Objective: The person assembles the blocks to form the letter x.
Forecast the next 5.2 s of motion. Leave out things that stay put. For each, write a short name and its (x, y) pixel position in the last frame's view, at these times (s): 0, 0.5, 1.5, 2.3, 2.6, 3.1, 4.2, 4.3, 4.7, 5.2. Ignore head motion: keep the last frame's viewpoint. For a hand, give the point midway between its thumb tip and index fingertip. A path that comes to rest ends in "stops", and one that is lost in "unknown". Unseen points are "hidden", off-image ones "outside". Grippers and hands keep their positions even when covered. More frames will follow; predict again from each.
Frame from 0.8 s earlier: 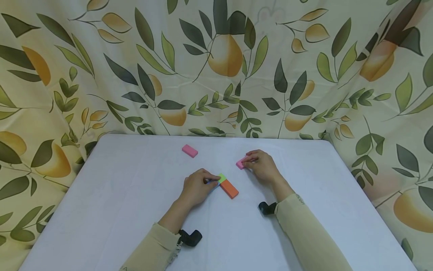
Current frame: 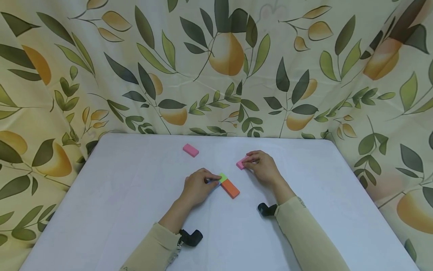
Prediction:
pink rectangular block: (244, 162) (243, 163) (242, 163) (241, 163) (240, 164) (238, 165) (237, 168) stops
right hand: (252, 163) (251, 163) (250, 164) (249, 165) (248, 165) (247, 167) (245, 169) stops

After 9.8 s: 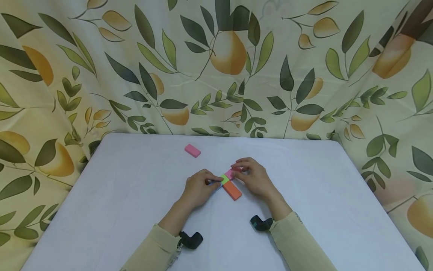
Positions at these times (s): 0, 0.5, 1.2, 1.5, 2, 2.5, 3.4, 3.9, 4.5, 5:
right hand: (239, 171) (242, 167) (244, 165) (245, 166) (245, 173) (242, 177) (236, 183) stops

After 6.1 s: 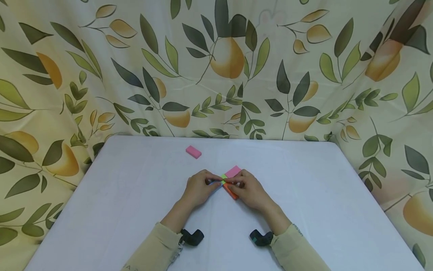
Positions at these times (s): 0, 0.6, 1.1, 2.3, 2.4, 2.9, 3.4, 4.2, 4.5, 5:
left hand: (229, 182) (229, 182) (229, 181) (227, 177) (225, 175) (220, 171) (217, 164) (213, 154) (213, 151) (210, 148)

